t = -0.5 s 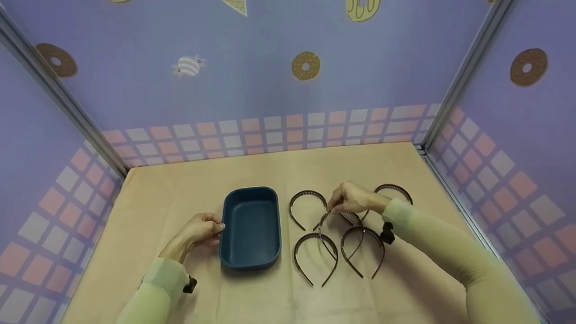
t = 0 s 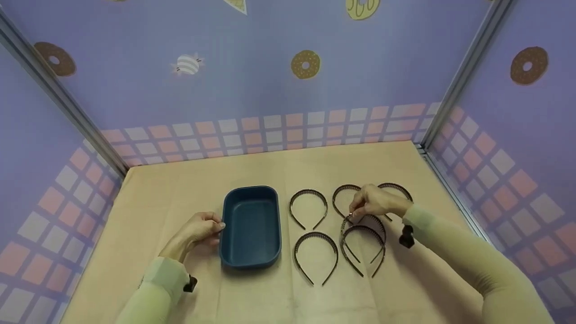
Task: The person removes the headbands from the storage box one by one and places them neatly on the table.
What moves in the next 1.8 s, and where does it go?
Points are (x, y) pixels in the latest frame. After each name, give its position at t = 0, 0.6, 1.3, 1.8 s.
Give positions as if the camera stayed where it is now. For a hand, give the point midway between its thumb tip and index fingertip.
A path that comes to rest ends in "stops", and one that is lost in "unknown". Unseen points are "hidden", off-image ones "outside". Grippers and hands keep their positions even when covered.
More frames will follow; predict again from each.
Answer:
dark toothed headband: (364, 235) (394, 240) (411, 246) (410, 246)
right hand: (349, 211) (376, 218) (390, 224) (389, 225)

